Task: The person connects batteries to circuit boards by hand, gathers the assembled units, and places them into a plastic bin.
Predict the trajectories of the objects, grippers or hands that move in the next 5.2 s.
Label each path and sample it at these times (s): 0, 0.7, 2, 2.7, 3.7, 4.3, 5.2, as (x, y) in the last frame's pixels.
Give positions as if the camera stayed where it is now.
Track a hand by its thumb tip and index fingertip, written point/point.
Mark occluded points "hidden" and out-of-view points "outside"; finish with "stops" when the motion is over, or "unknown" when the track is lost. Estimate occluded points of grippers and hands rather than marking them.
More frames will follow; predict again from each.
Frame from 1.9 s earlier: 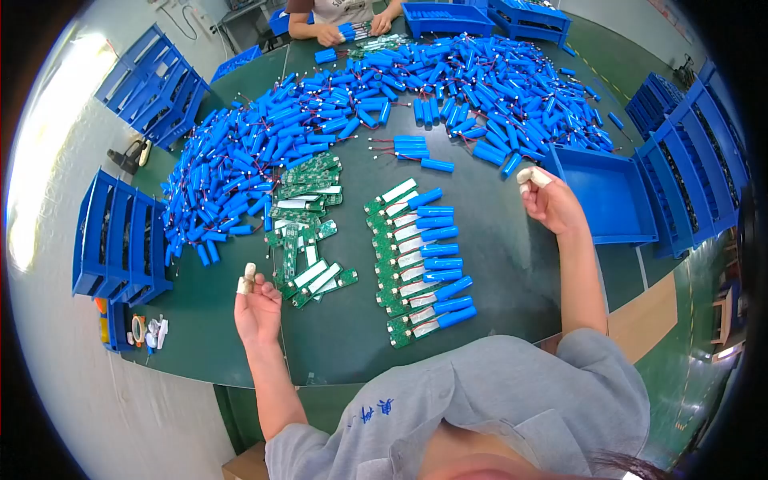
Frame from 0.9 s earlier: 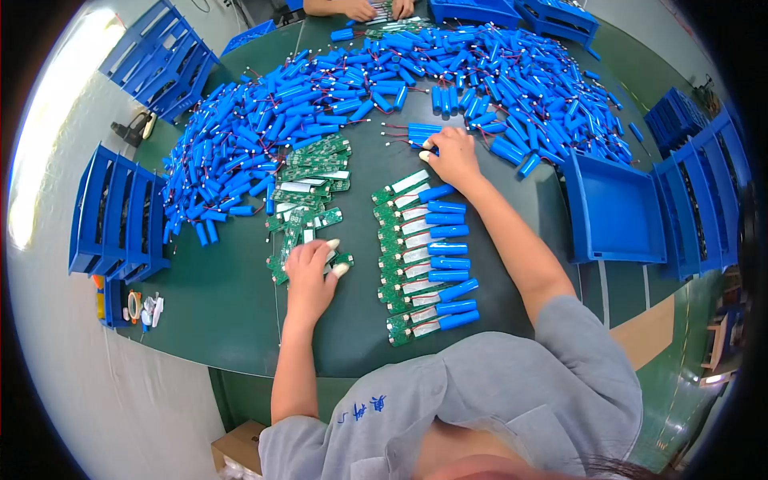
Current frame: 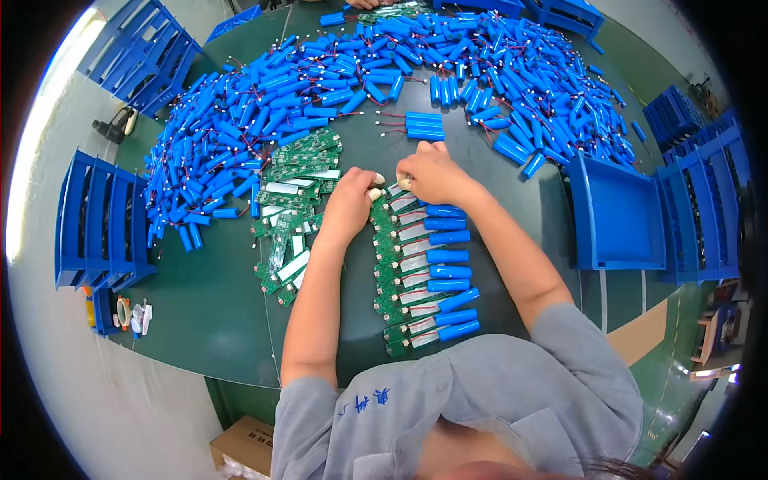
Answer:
blue battery with wire lead: (425, 134) (425, 134) (425, 134) (425, 134) (440, 135) (427, 157) hidden
green circuit board: (392, 191) (398, 190) (389, 189) (381, 202) (403, 197) stops
green circuit board: hidden hidden hidden hidden (390, 180) (408, 182) (399, 185)
left hand: (374, 191)/(379, 179) (378, 187)/(371, 182) (369, 194)/(375, 186) (362, 193)/(356, 180) (370, 182)/(371, 171) (398, 166)/(391, 165) (386, 179)/(398, 172)
right hand: (411, 182)/(405, 182) (400, 183)/(397, 182) (395, 183)/(391, 181) (396, 192)/(388, 186) (439, 140)/(438, 134) (417, 163)/(415, 153) (420, 181)/(419, 177)

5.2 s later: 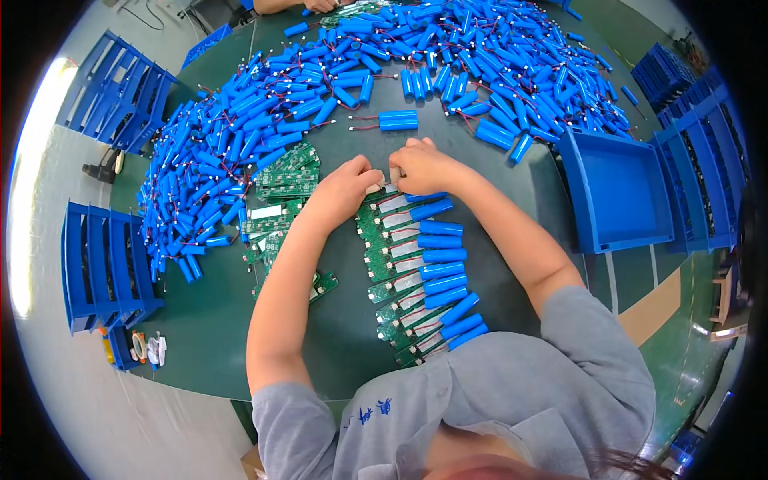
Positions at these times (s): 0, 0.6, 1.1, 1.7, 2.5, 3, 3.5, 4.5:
blue battery with wire lead: (398, 125) (398, 125) (404, 124) (411, 124) (407, 149) hidden hidden (425, 155)
blue battery with wire lead: (397, 115) (397, 115) (397, 115) (397, 115) (397, 115) (397, 115) (397, 115) (419, 110)
green circuit board: hidden hidden hidden (395, 166) (376, 173) (376, 174) (376, 180) (382, 173)
left hand: (366, 187)/(377, 179) (362, 181)/(363, 176) (275, 196)/(273, 172) (378, 155)/(373, 152) (365, 165)/(372, 156) (361, 162)/(362, 160) (353, 164)/(344, 151) (378, 144)/(375, 135)
right hand: (401, 184)/(401, 179) (386, 182)/(384, 180) (376, 136)/(375, 127) (402, 131)/(402, 124) (395, 159)/(394, 158) (389, 161)/(387, 159) (389, 161)/(384, 158) (408, 116)/(409, 112)

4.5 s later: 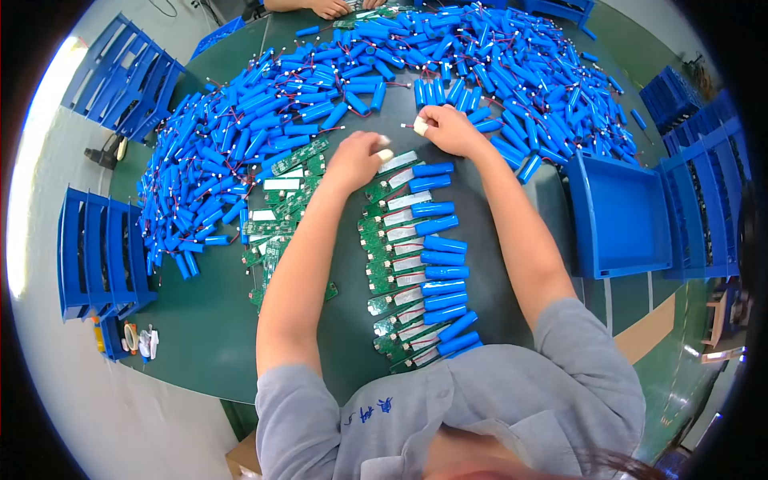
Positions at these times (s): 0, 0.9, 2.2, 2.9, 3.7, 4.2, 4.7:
blue battery with wire lead: (432, 124) hidden (439, 151) hidden hidden hidden hidden
green circuit board: (394, 162) (386, 171) (380, 174) hidden hidden hidden hidden
bunch of battery and board assemblies: hidden hidden hidden (417, 232) (479, 263) (470, 261) (511, 267)
bunch of battery and board assemblies: (424, 320) (424, 320) (424, 320) (416, 319) (377, 303) (377, 298) (426, 285)
left hand: (387, 155)/(385, 145) (372, 168)/(376, 159) (368, 159)/(370, 155) (444, 361)/(463, 332) (431, 344)/(404, 305) (429, 345)/(417, 303) (494, 331)/(519, 291)
right hand: (420, 128)/(421, 124) (404, 162)/(404, 158) (394, 165)/(389, 160) (427, 224)/(417, 203) (451, 329)/(426, 294) (447, 332)/(425, 299) (522, 326)/(527, 286)

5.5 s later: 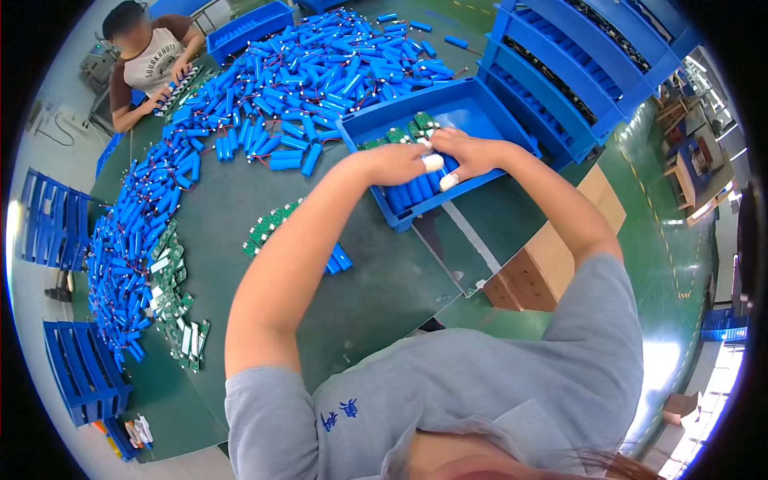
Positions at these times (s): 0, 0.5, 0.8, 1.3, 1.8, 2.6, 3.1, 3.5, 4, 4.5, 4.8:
blue plastic bin: (438, 146) (435, 150) (418, 145) (400, 138) (400, 138) (400, 138) (400, 138) (397, 145) (411, 136) stops
bunch of battery and board assemblies: (410, 162) (406, 170) (377, 161) (351, 150) (351, 150) (351, 150) (351, 150) (351, 150) (364, 145) stops
bunch of battery and board assemblies: (294, 240) (294, 240) (294, 240) (294, 240) (293, 255) (336, 159) (428, 146) (433, 146) (447, 129) stops
left hand: (439, 165)/(431, 147) (387, 199)/(360, 169) (338, 178)/(314, 150) (286, 242)/(256, 205) (311, 301)/(296, 262) (345, 224)/(346, 170) (423, 151)/(432, 144) (321, 170)/(301, 146) (343, 169)/(322, 145) (340, 167)/(320, 147) (334, 175)/(323, 160)
right hand: (442, 188)/(427, 152) (448, 175)/(432, 159) (411, 171)/(398, 156) (342, 243)/(329, 189) (333, 283)/(305, 249) (366, 215)/(354, 155) (456, 159)/(451, 139) (427, 199)/(421, 153) (384, 197)/(373, 144) (376, 210)/(358, 168) (375, 207)/(355, 173)

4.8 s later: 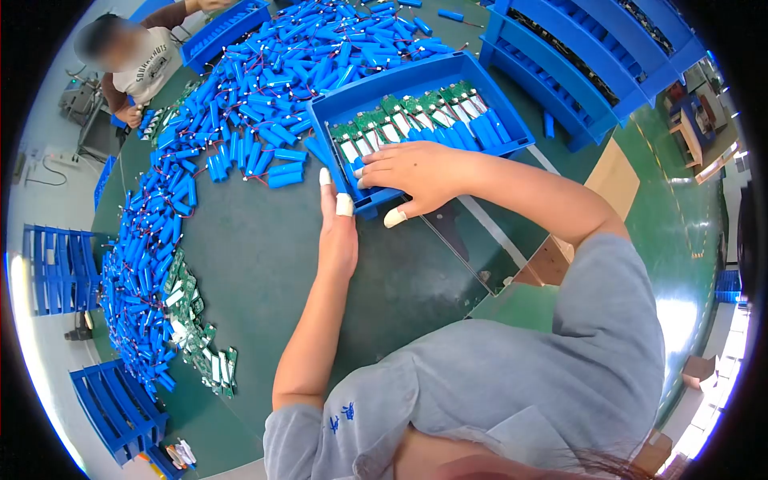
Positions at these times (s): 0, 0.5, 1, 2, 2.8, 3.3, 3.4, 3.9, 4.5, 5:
blue plastic bin: (419, 132) (419, 119) (426, 112) stops
bunch of battery and board assemblies: (371, 144) (375, 133) (389, 135) stops
blue battery with wire lead: hidden hidden hidden (276, 321) (278, 329) (283, 330) (283, 334) (292, 338) (298, 344) (299, 344)
blue battery with wire lead: hidden hidden hidden (263, 307) (275, 320) (278, 321) (279, 325) (285, 329) (292, 335) (293, 337)
blue battery with wire lead: hidden hidden hidden (248, 291) (248, 290) (270, 313) (271, 317) (277, 321) (283, 327) (285, 330)
blue battery with wire lead: hidden hidden hidden (259, 258) (259, 258) (261, 267) (268, 263) (275, 309) (279, 316) (281, 319)
blue battery with wire lead: hidden hidden hidden (259, 239) (259, 239) (259, 239) (259, 239) (258, 237) (274, 307) (275, 311)
blue battery with wire lead: hidden hidden hidden (226, 256) (226, 256) (226, 256) (226, 256) (226, 256) (225, 262) (269, 289)
left hand: (343, 191)/(328, 172) (352, 183)/(334, 158) (278, 190)/(271, 167) (280, 346)/(272, 335) (279, 339)/(263, 325) (285, 339)/(268, 324) (286, 342)/(269, 326) (294, 346)/(272, 320) (304, 351)/(275, 319) (308, 355)/(272, 320)
right hand: (393, 221)/(365, 184) (380, 204)/(353, 169) (243, 138)/(252, 110) (294, 320)/(285, 312) (261, 305)/(251, 298) (275, 282)/(259, 278) (275, 263)/(259, 256) (271, 240)/(256, 228) (236, 269)/(222, 269) (267, 291)/(259, 287)

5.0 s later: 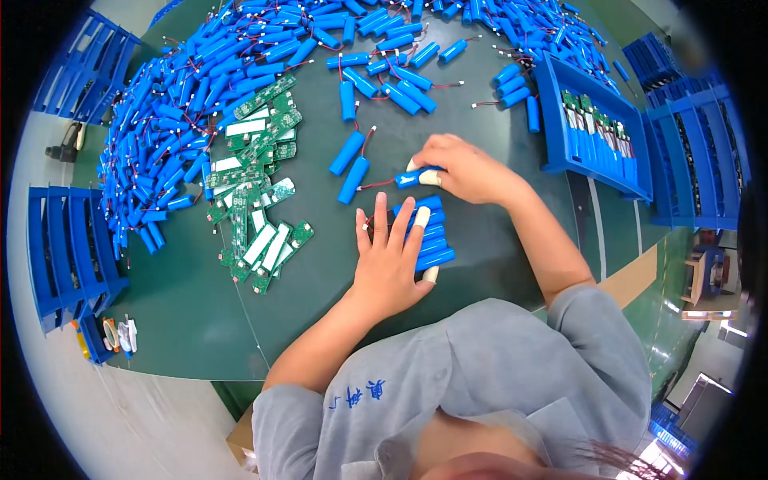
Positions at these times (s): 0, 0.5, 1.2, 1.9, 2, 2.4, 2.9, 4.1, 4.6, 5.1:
blue battery with wire lead: (416, 178) (416, 184) (415, 193) stops
blue battery with wire lead: (353, 180) (349, 186) (411, 181) stops
blue battery with wire lead: (416, 96) (416, 96) (416, 96) (416, 96) (431, 86) (404, 154) hidden (403, 156) stops
blue battery with wire lead: (347, 152) (347, 152) (347, 152) (347, 152) (347, 152) (347, 152) (322, 136) (400, 142) stops
blue battery with wire lead: (348, 101) (348, 101) (348, 101) (348, 101) (348, 101) (348, 101) (348, 101) (348, 101) (348, 101) (319, 110)
blue battery with wire lead: (360, 82) (360, 82) (360, 82) (360, 82) (360, 82) (360, 82) (360, 82) (395, 131) (396, 127) hidden
right hand: (429, 178)/(417, 169) (364, 185)/(344, 175) (426, 176)/(415, 165) (432, 124)/(428, 105) (442, 96)/(440, 77) (421, 154)/(409, 142) (325, 146)/(296, 127) (406, 121)/(403, 110) (410, 89)/(404, 72) (309, 122)/(308, 97)

